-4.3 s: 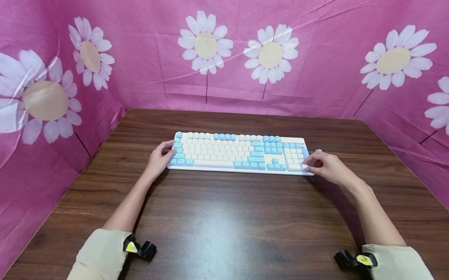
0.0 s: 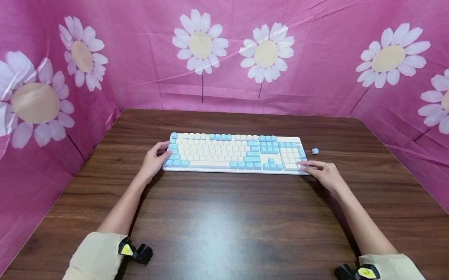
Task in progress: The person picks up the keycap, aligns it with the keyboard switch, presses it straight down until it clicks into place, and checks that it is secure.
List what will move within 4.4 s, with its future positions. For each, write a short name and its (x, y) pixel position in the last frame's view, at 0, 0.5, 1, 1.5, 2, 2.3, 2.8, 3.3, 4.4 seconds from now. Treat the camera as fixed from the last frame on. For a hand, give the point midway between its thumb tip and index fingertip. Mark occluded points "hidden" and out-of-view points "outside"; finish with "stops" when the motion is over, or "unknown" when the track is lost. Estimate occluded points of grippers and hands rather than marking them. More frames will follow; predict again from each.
right hand: (306, 166) (306, 166) (306, 167) (307, 167) (310, 163) (318, 153) (325, 148) (322, 151) (319, 147)

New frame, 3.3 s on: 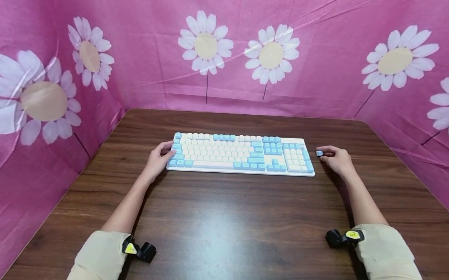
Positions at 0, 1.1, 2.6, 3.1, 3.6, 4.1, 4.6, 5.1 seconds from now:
light blue keycap: (319, 153) (317, 149) (304, 145) stops
right hand: (327, 153) (324, 149) (310, 145) stops

